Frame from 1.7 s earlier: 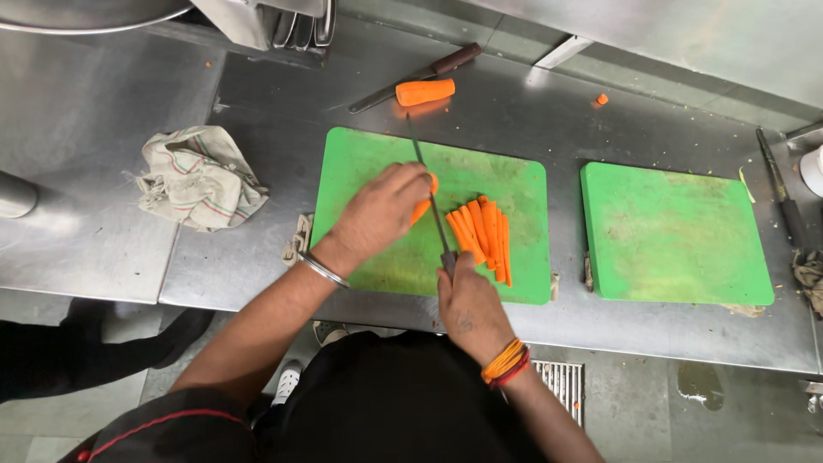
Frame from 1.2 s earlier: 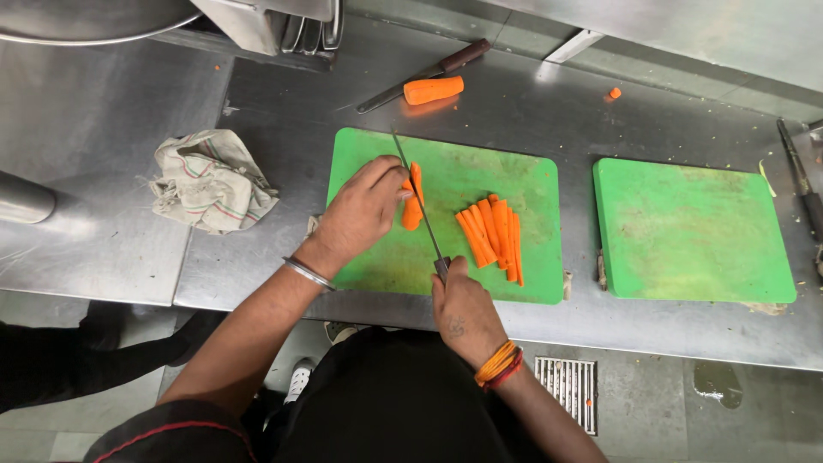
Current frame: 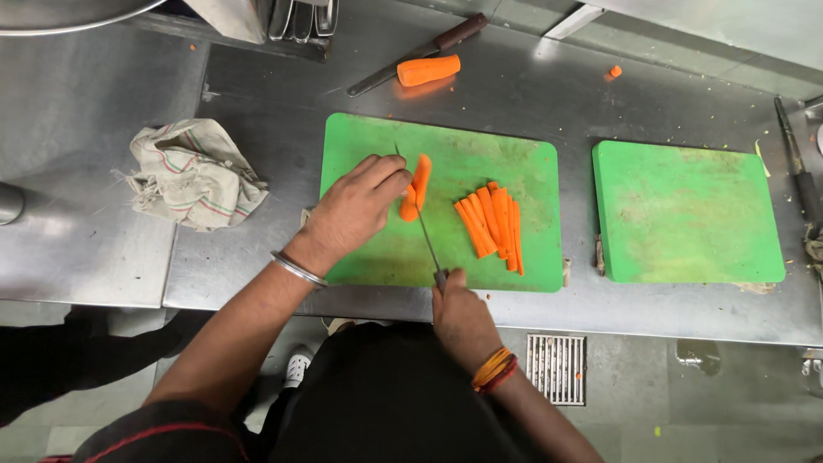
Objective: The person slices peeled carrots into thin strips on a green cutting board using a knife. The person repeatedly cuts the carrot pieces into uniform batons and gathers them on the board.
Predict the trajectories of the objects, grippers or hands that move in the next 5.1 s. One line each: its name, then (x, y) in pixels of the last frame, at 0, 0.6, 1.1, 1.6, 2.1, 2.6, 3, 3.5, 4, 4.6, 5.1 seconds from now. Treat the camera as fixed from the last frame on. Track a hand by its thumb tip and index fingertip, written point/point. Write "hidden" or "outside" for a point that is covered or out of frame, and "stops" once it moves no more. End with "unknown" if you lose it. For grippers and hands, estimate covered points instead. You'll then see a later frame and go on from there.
black-handled long knife: (427, 234) (449, 247) (456, 236) (427, 239) (428, 249) (428, 254) (431, 274) (428, 271) (429, 271) (434, 278) (503, 250)
tapered peeled carrot piece: (406, 201) (384, 209) (409, 234) (416, 235) (418, 242) (420, 245) (426, 259) (430, 258) (431, 263) (414, 275) (441, 252)
left hand: (394, 196)/(408, 179) (362, 227)/(352, 211) (408, 242)/(401, 239) (376, 190)/(378, 182) (434, 204)/(424, 165) (431, 207)/(431, 170) (433, 225)/(435, 185) (440, 236)/(437, 184) (446, 243)/(442, 184) (443, 241)/(444, 185) (437, 257)/(430, 222)
right hand: (437, 290)/(454, 288) (458, 306)/(471, 305) (462, 298)/(476, 301) (447, 298)/(464, 294) (444, 292)/(460, 287) (446, 296)/(464, 291) (449, 312)/(467, 306) (447, 315)/(465, 309) (451, 313)/(468, 303) (451, 319)/(464, 305) (503, 318)/(515, 325)

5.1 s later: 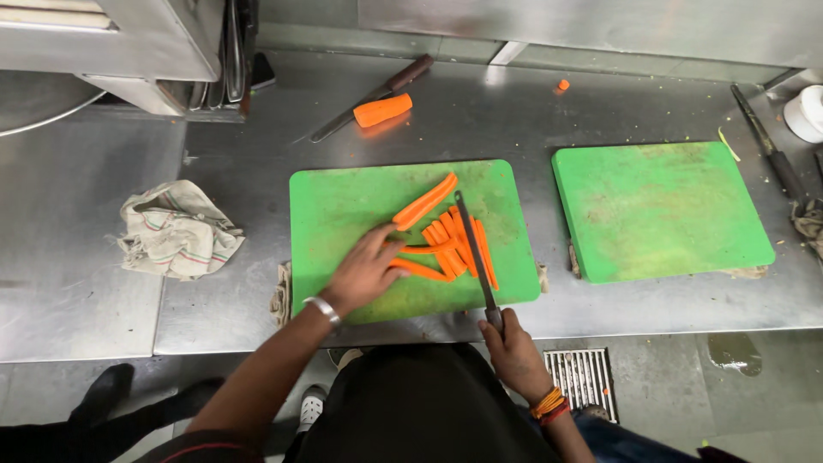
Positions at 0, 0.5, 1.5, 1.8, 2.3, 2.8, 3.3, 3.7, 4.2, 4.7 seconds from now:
black-handled long knife: (477, 260) (497, 263) (400, 271) (383, 266) (389, 276) (396, 285) (394, 290) (396, 296) (393, 294) (400, 293)
tapered peeled carrot piece: (417, 269) (431, 258) stops
long carrot slab: (426, 202) (447, 188) (364, 268) (364, 268) (376, 269) (385, 277) (385, 277) (387, 277) (386, 280) (394, 279)
left hand: (411, 274)/(403, 241) (447, 208)/(433, 190) (359, 282)/(360, 269) (329, 233)/(331, 221) (361, 218)/(367, 204) (401, 238)/(397, 207) (399, 238)/(404, 205) (400, 236)/(406, 201) (400, 241)/(406, 203) (405, 242)/(408, 200)
right hand: (484, 327)/(498, 333) (489, 327)/(500, 338) (420, 329)/(437, 324) (404, 328)/(419, 327) (404, 334)/(421, 331) (406, 334)/(425, 332) (407, 338)/(426, 336) (409, 338)/(429, 335) (408, 335)/(427, 334) (415, 337)/(435, 336)

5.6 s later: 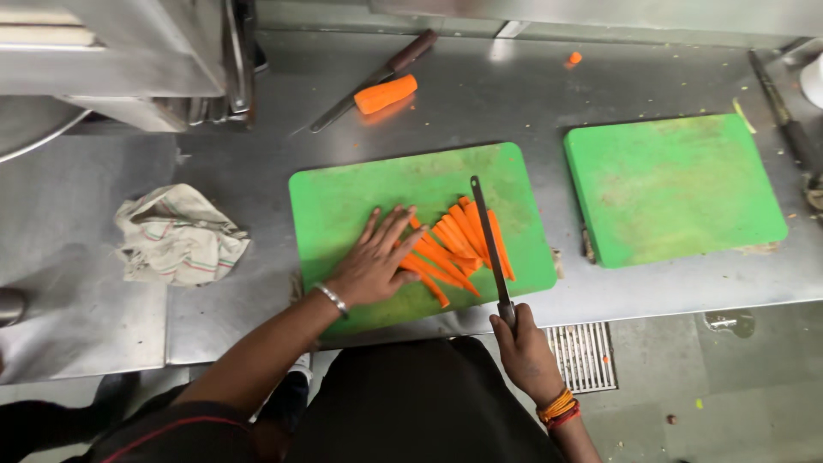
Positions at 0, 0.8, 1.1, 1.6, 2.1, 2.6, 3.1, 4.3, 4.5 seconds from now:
black-handled long knife: (491, 251) (516, 245) (518, 244) (413, 255) (400, 256) (398, 252) (394, 257) (412, 303) (415, 292)
long carrot slab: (424, 277) (449, 254) (449, 254) hidden hidden hidden hidden hidden hidden
thick peeled carrot chunk: (386, 94) (398, 86) (392, 144) (379, 269) (375, 277) (370, 275) (376, 279) (393, 262) (387, 265)
left hand: (422, 277)/(423, 226) (401, 105)/(391, 73) (393, 164)/(383, 134) (388, 283)/(366, 261) (368, 283)/(376, 268) (368, 280)/(366, 264) (378, 273)/(380, 260) (391, 269)/(387, 260) (387, 269)/(387, 259)
right hand: (494, 321)/(510, 325) (512, 307)/(524, 310) (510, 311)/(520, 314) (437, 323)/(453, 319) (423, 323)/(442, 320) (424, 322)/(444, 320) (417, 323)/(438, 322) (425, 346)/(444, 342) (429, 349)/(447, 348)

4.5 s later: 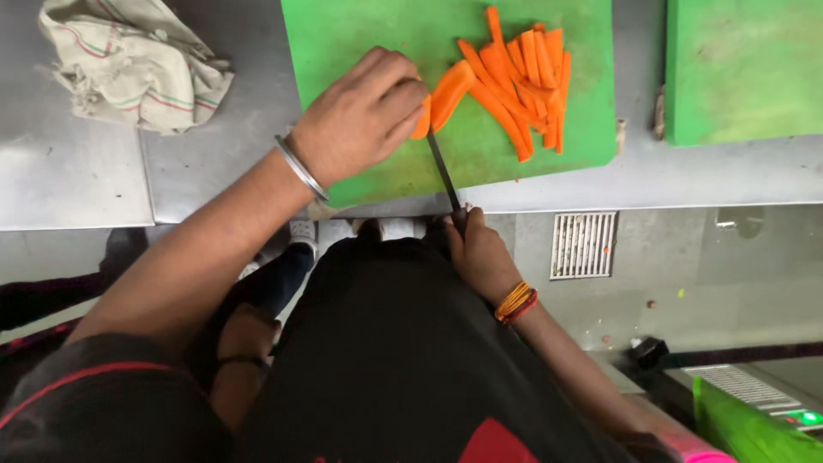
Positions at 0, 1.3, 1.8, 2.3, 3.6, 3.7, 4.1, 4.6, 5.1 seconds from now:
black-handled long knife: (441, 167) (440, 140) (430, 176) (496, 124) (434, 153) (431, 152) (441, 172) (443, 183) (477, 132)
thick peeled carrot chunk: (419, 118) (417, 120) (406, 117) (425, 75) (412, 149) (412, 149) (420, 160) (420, 162) (424, 156)
left hand: (417, 127)/(418, 112) (416, 120)/(422, 102) (405, 126)/(406, 105) (436, 106)/(422, 46) (366, 109)/(376, 92) (368, 103)/(380, 79) (429, 134)/(425, 81) (437, 171)/(417, 77) (426, 117)/(415, 77)
right hand: (450, 233)/(469, 234) (451, 224)/(476, 224) (444, 236)/(468, 225) (490, 212)/(510, 215) (459, 230)/(481, 226) (457, 228)/(479, 225) (459, 228)/(481, 224) (462, 227)/(480, 217) (481, 222)/(497, 226)

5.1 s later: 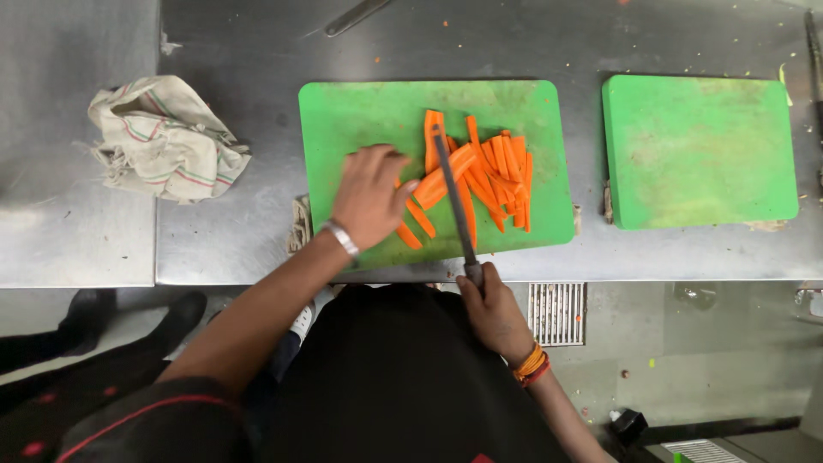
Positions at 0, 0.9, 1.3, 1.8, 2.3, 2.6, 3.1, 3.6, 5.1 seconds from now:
black-handled long knife: (455, 206) (439, 216) (415, 216) (417, 238) (421, 251) (420, 241) (429, 237) (520, 193) (391, 218)
thick peeled carrot chunk: (411, 225) (432, 198) stops
wide flat carrot slice: (435, 139) (435, 139) (435, 139) (435, 139) (435, 139) (435, 139) (435, 139) (433, 170) (364, 209)
flat carrot slice: (444, 176) (408, 231) (392, 218) (398, 228) (402, 232) (404, 223) (418, 222) (412, 205) (412, 205)
left hand: (413, 193)/(404, 161) (388, 236)/(413, 225) (371, 211)/(379, 198) (406, 215)/(401, 168) (417, 245)/(410, 171) (415, 246)/(419, 173) (421, 247)/(428, 173) (405, 160)/(441, 157) (340, 183)/(350, 162)
right hand: (461, 282)/(475, 285) (453, 279)/(470, 277) (442, 279)/(458, 273) (438, 284)/(456, 274) (441, 287)/(458, 276) (442, 285)/(457, 273) (452, 283)/(469, 276) (517, 269)/(534, 272) (411, 276)/(430, 271)

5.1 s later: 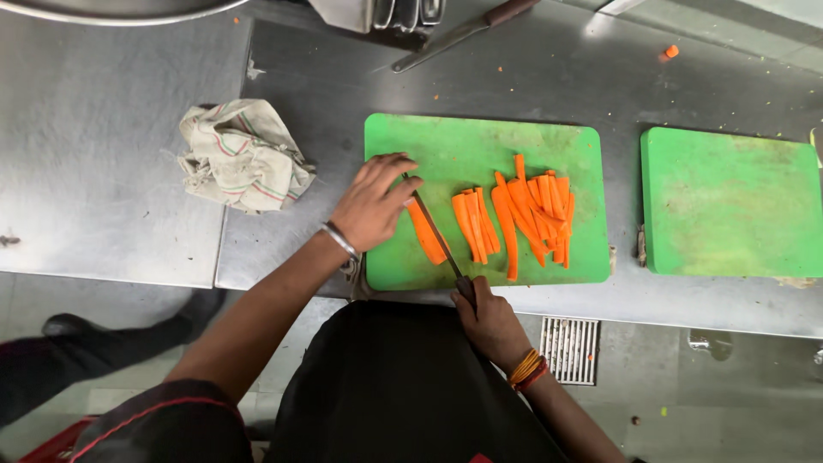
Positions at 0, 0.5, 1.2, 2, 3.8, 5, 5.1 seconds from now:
black-handled long knife: (440, 239) (439, 251) (441, 265) (436, 264) hidden (459, 247) (460, 247)
wide flat carrot slice: (426, 229) (428, 235) (432, 235) (429, 237) hidden (422, 246) (419, 244)
left hand: (401, 202)/(414, 183) (439, 226)/(443, 185) (437, 236)/(442, 173) (437, 252)/(442, 176) (469, 270)/(491, 240) (410, 253)/(401, 225) (399, 251)/(397, 230)
right hand: (455, 297)/(472, 294) (447, 298)/(466, 292) (447, 296)/(467, 295) (443, 297)/(464, 291) (410, 269)/(420, 257) (467, 314)/(480, 317) (465, 310)/(480, 314)

